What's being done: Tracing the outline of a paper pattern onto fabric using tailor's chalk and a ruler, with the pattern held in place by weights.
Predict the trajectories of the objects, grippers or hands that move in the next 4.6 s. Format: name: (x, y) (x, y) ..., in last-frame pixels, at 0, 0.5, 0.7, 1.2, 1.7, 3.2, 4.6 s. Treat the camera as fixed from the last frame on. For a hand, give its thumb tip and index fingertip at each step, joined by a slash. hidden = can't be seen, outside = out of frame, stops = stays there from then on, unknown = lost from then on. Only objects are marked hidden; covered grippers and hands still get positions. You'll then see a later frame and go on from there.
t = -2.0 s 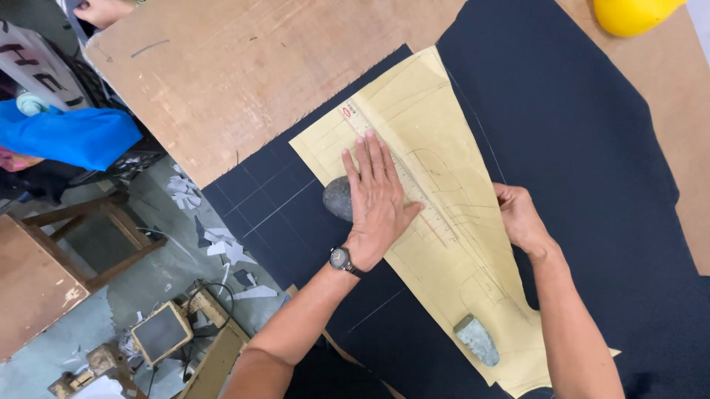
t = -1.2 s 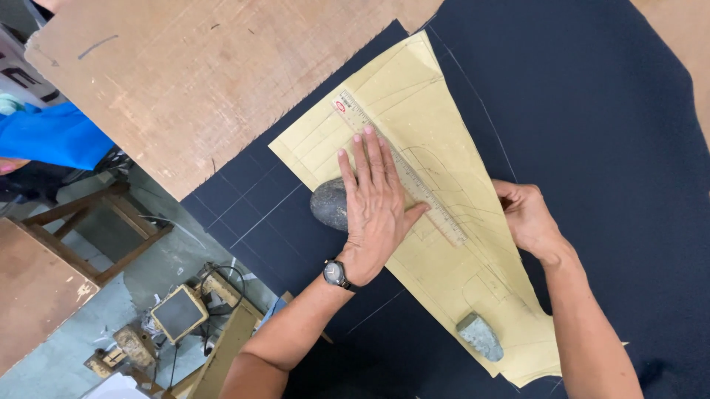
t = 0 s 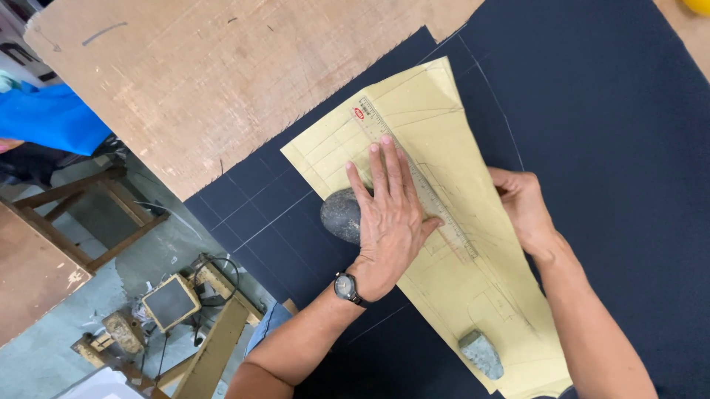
clear plastic ruler: (415, 178) (415, 181) (415, 184) (407, 174) (398, 160) (396, 155) (398, 163)
left hand: (437, 223)/(400, 154) (440, 222)/(400, 149) (439, 227)/(401, 156) (434, 216)/(390, 148) (420, 204)/(379, 126) (417, 201)/(379, 125) (425, 203)/(382, 131)
right hand: (449, 202)/(458, 196) (479, 222)/(482, 214) (469, 198)/(480, 193) (475, 189)/(486, 192) (469, 190)/(481, 194) (451, 198)/(466, 199) (527, 230)/(524, 216)

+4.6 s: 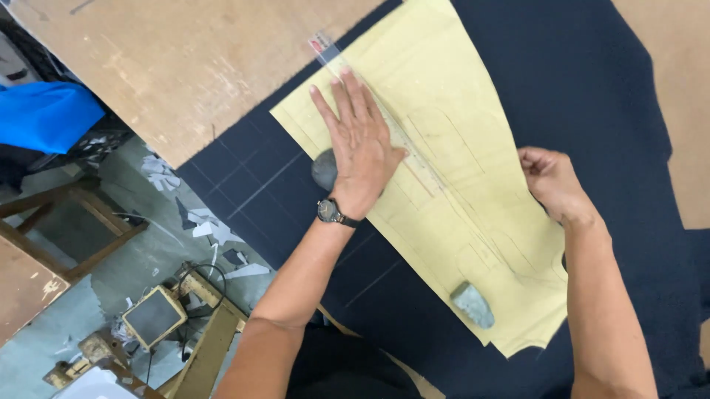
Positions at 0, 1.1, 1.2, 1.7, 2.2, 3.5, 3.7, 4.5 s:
clear plastic ruler: (379, 114) (445, 182) stops
left hand: (407, 154)/(362, 81) (471, 218)/(432, 159) (470, 217)/(432, 158) (472, 217)/(430, 159) (474, 209)/(433, 157) (471, 210)/(432, 154) stops
right hand: (502, 174)/(498, 161) (499, 198)/(494, 188) (493, 202)/(490, 189) (486, 209)/(479, 187) (498, 197)/(474, 185) (496, 201)/(475, 183) (475, 180)/(475, 174) (434, 134)/(436, 135)

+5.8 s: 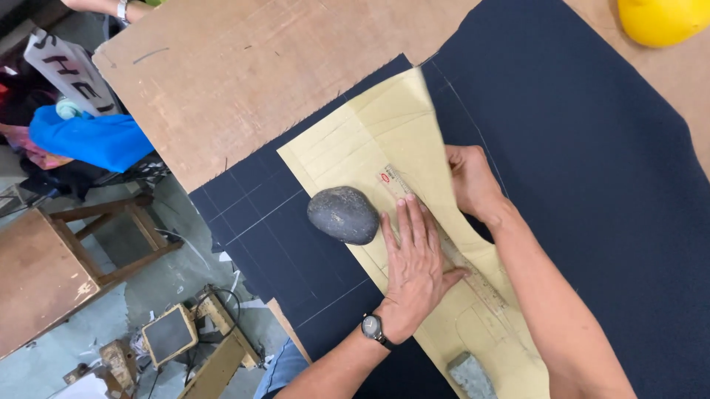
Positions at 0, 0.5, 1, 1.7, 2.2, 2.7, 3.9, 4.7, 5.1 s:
clear plastic ruler: (444, 238) (444, 241) (447, 261) (480, 294) (482, 294) (482, 294) (489, 301) (483, 295) (483, 294)
yellow paper pattern: (447, 234) (448, 242) (455, 253) (452, 251) (452, 250) (453, 251) (456, 245) (455, 244) (450, 241)
white tailor's chalk: hidden (417, 160) (587, 315) hidden hidden hidden hidden hidden hidden
left hand: (469, 277)/(427, 211) (466, 279)/(429, 212) (469, 297)/(435, 230) (501, 337)/(469, 267) (502, 336)/(470, 266) (505, 336)/(471, 267) (508, 330)/(479, 268) (501, 329)/(475, 264) (500, 329)/(476, 266)
right hand: (417, 179)/(421, 175) (415, 169)/(409, 158) (585, 313)/(581, 302) (550, 352)/(541, 330) (545, 356)/(542, 345) (546, 355)/(545, 347) (564, 359)/(545, 361) (555, 341)/(564, 352) (508, 292)/(503, 282)

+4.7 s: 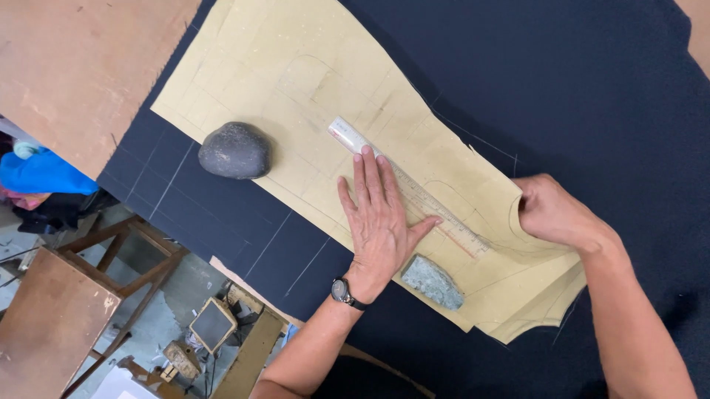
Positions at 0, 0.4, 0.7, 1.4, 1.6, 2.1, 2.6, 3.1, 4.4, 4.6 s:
clear plastic ruler: (408, 187) (409, 186) (408, 185) (406, 187) (403, 185) (403, 185) (404, 186) (403, 184) (411, 189) (431, 218)
yellow paper pattern: (375, 146) (374, 146) (373, 145) (373, 147) (369, 150) (371, 154) (370, 155) (374, 169) stops
white tailor's chalk: hidden hidden hidden hidden hidden hidden hidden (640, 344) (365, 366) (361, 355)
left hand: (444, 219)/(383, 155) (443, 219)/(383, 156) (442, 222)/(383, 158) (441, 223)/(384, 157) (440, 223)/(383, 158) (439, 224)/(383, 160) (439, 224)/(383, 160) (437, 213)/(377, 157) (376, 203)/(450, 177) (390, 210)/(462, 223)
right hand: (507, 214)/(515, 222) (435, 176)/(428, 167) (453, 201)/(459, 197) (428, 164)/(422, 155) (475, 221)/(480, 208) (488, 223)/(503, 223) (514, 238)/(510, 239) (663, 327)/(645, 328) (359, 341)/(373, 330) (359, 328)/(372, 318)

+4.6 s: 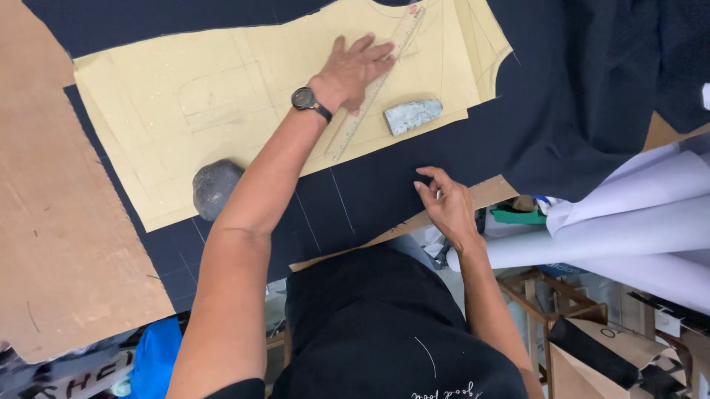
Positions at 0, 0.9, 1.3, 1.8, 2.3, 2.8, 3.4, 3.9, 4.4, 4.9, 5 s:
dark round stone: (219, 188) (230, 178) (229, 181) (227, 180) (168, 118) (139, 90) (136, 103) stops
pale gray-green stone: (413, 115) (413, 115) (413, 115) (413, 115) (413, 115) (413, 115) (413, 115) (423, 111) (396, 81) (326, 57) (314, 56)
left hand: (350, 109)/(393, 60) (266, 183)/(237, 146) (254, 189)/(216, 147) (256, 191)/(218, 154) (198, 123)/(145, 92) (173, 100)/(119, 69) (332, 89)/(325, 63) (424, 134)/(430, 95) (394, 98)/(389, 67) (327, 74)/(308, 46) (316, 74)/(295, 47)
right hand: (418, 185)/(418, 172) (375, 166)/(356, 150) (379, 172)/(357, 151) (382, 175)/(358, 151) (382, 167)/(359, 150) (382, 166)/(359, 149) (386, 166)/(361, 146) (469, 134)/(458, 108) (463, 148)/(448, 120) stops

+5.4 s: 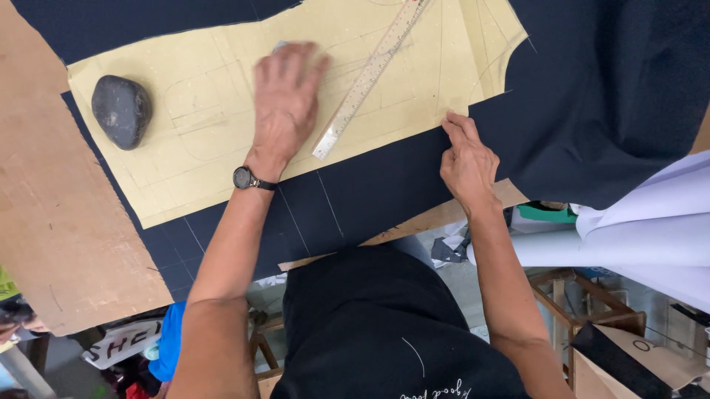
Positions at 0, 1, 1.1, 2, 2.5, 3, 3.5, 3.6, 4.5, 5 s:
clear plastic ruler: (373, 73) (419, 65) (420, 67) (406, 56) (413, 40) (417, 62) (416, 93) (412, 95) (426, 94) (427, 94)
white tailor's chalk: hidden (471, 164) (470, 166) (468, 162) (467, 160) (471, 158) (472, 158) (470, 150) (510, 111) (501, 96)
left hand: (297, 85)/(324, 56) (418, 131)/(427, 70) (418, 130)/(428, 69) (406, 89)/(417, 53) (388, 61)/(410, 53) (436, 99)/(433, 103) (410, 125)/(430, 92) (415, 134)/(429, 81) (427, 137)/(437, 80) (425, 136)/(439, 80)
right hand: (459, 151)/(444, 122) (484, 155)/(481, 148) (481, 161)/(481, 151) (461, 137)/(453, 98) (480, 135)/(473, 91) (479, 136)/(472, 97) (478, 136)/(471, 97) (479, 135)/(474, 95) (515, 114)/(523, 105) (506, 98)/(512, 85)

